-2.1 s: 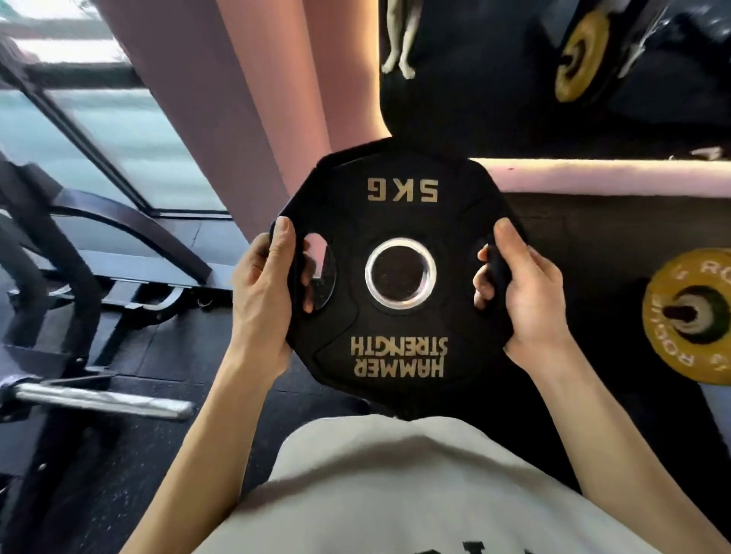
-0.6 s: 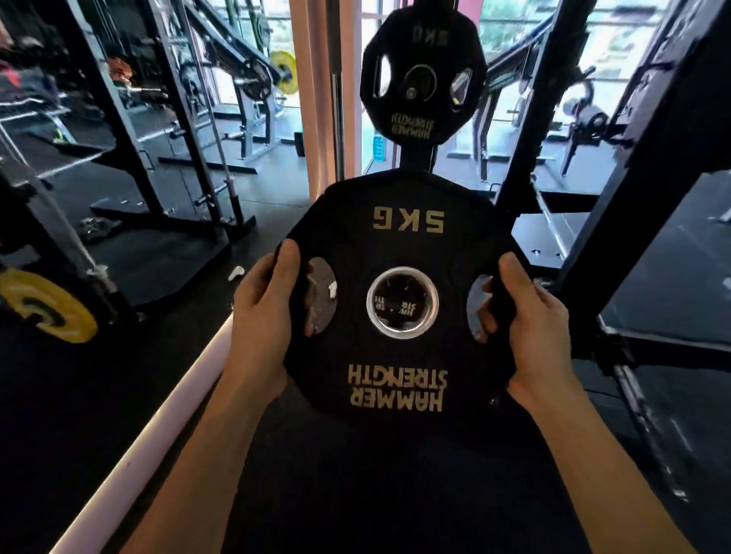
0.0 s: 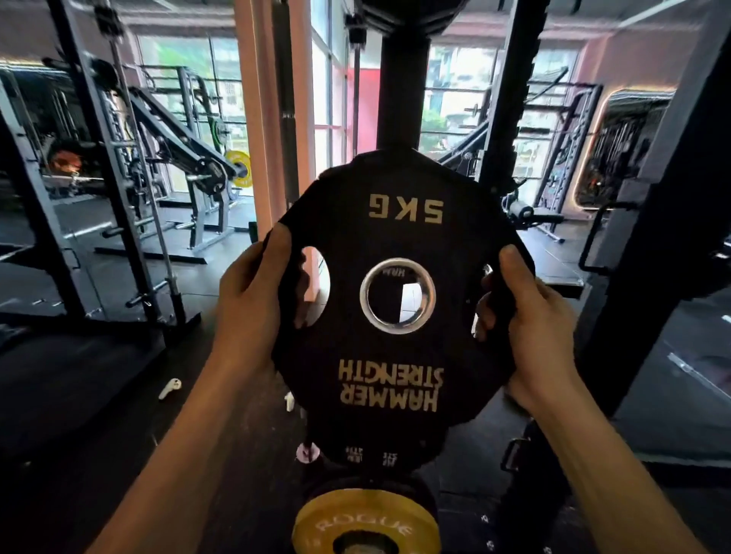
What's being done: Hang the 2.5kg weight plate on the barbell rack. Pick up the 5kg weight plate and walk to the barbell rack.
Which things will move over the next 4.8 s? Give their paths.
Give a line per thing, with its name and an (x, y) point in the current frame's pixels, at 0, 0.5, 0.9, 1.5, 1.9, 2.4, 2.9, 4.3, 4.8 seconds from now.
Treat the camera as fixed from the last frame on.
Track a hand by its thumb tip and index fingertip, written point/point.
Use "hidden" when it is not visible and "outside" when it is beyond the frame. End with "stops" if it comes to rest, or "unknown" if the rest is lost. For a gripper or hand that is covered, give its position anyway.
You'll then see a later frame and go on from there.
black 5kg Hammer Strength plate: (397, 296) (384, 235) (387, 221) (389, 213) (391, 220) (392, 220) hidden hidden hidden
left hand: (284, 220)/(312, 265) (312, 184)/(324, 217) (326, 192)/(336, 208) (330, 191)/(340, 191) (331, 197)/(334, 196) (336, 326)/(334, 316) outside unknown
right hand: (501, 244)/(482, 282) (466, 205)/(454, 240) (466, 197)/(440, 221) (461, 195)/(441, 210) (455, 205)/(446, 214) (461, 320)/(455, 330) outside unknown

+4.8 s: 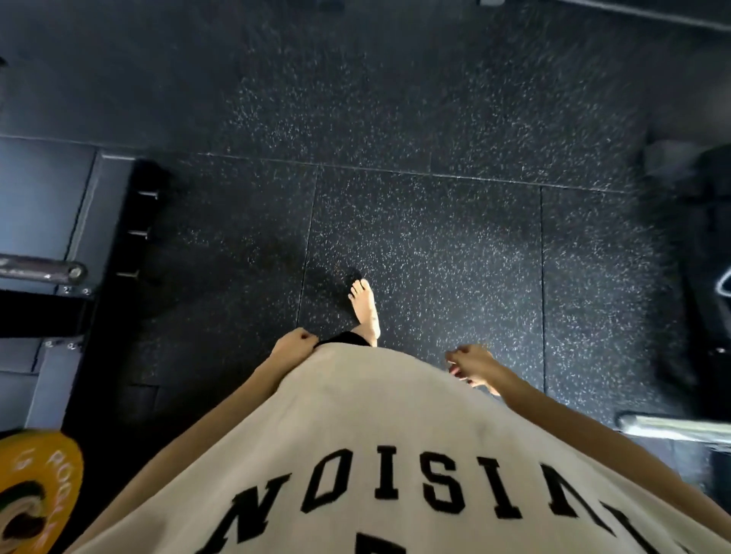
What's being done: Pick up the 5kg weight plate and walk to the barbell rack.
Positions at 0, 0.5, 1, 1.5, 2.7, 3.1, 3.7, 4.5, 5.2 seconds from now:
left hand: (315, 331)/(311, 334) (288, 160)/(287, 168) (236, 64)/(235, 80) outside outside outside outside outside outside
right hand: (449, 351)/(450, 359) (413, 149)/(419, 156) (350, 4)/(354, 4) outside outside outside outside outside outside

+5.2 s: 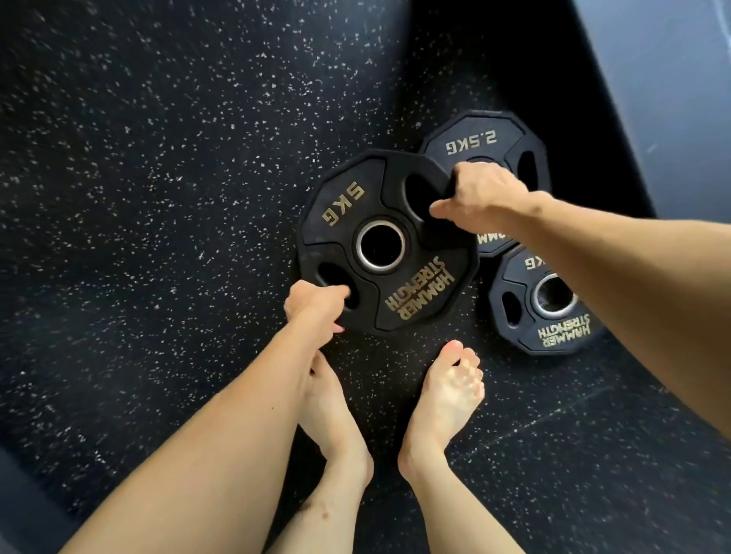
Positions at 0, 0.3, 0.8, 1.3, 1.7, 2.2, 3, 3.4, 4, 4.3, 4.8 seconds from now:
black 5kg Hammer Strength plate: (382, 244) (366, 308) hidden hidden hidden hidden hidden hidden hidden hidden hidden
left hand: (341, 288)/(316, 288) (295, 333)/(289, 321) unknown
right hand: (431, 209)/(456, 204) (449, 304)/(455, 292) unknown

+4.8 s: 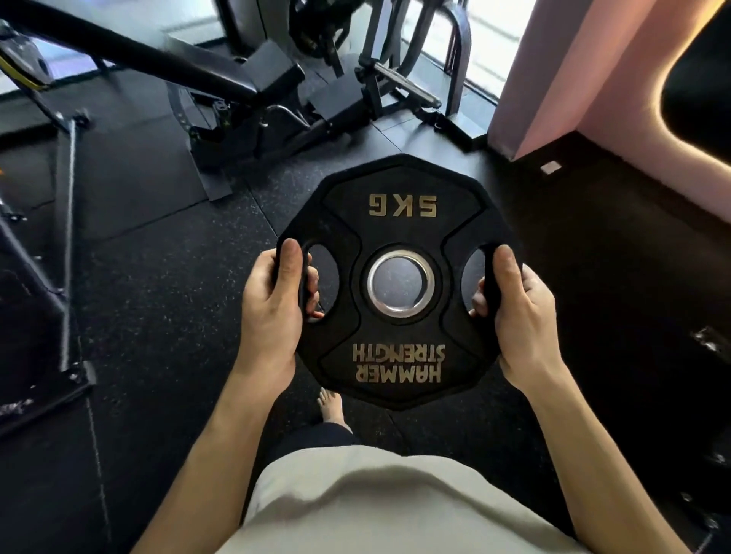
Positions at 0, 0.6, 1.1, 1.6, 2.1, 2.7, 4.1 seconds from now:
black 5kg Hammer Strength plate: (400, 283) (462, 73) outside outside outside outside outside
left hand: (297, 227)/(312, 249) (420, 28)/(420, 53) outside outside outside outside outside
right hand: (501, 236)/(485, 272) (538, 66)/(519, 95) outside/(611, 23) outside outside outside outside

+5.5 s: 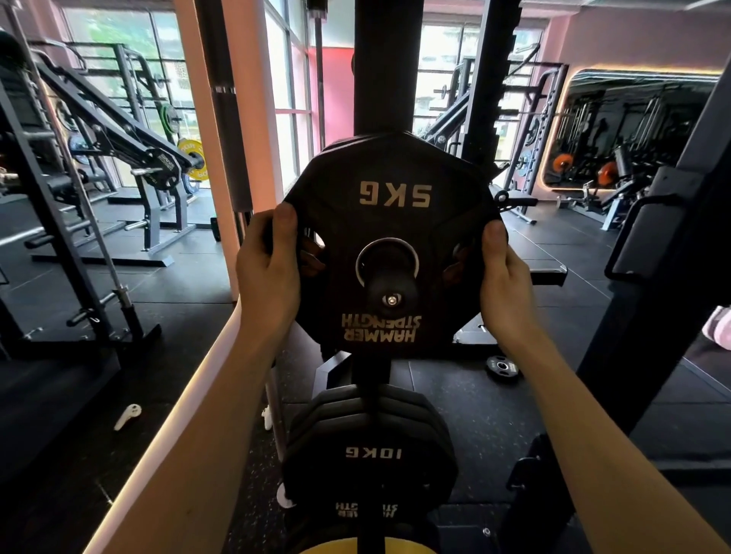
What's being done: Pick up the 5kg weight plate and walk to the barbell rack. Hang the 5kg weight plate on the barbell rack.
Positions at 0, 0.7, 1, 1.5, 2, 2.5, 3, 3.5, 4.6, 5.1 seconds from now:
black 5kg Hammer Strength plate: (387, 254) (392, 269) (392, 269) hidden hidden hidden hidden hidden hidden hidden
left hand: (280, 204)/(298, 221) (292, 389)/(304, 392) outside outside outside unknown
right hand: (496, 221)/(453, 245) (515, 384)/(490, 405) outside outside unknown

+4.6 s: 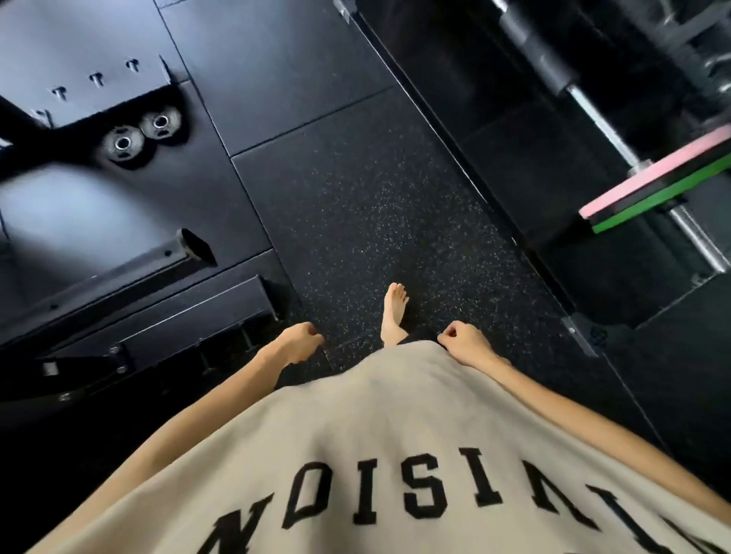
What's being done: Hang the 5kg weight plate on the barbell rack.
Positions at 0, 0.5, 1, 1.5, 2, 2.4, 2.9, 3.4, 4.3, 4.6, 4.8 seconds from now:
small black 2.5kg Hammer Strength plate: (161, 122) (161, 122) (161, 122) (161, 122) (161, 122) (161, 122) (163, 121) (162, 120) (57, 23) outside outside
left hand: (322, 335)/(318, 334) (277, 212)/(275, 222) (162, 100)/(165, 112) (111, 46)/(117, 58) (84, 51)/(91, 61) (132, 110)/(137, 115) (159, 129)/(158, 141) (164, 133)/(156, 140) (49, 40)/(50, 47) outside outside
right hand: (439, 335)/(442, 339) (371, 165)/(377, 168) (255, 43)/(262, 50) outside outside (145, 66)/(150, 69) (162, 102)/(175, 104) (159, 104)/(165, 101) outside/(64, 4) outside outside

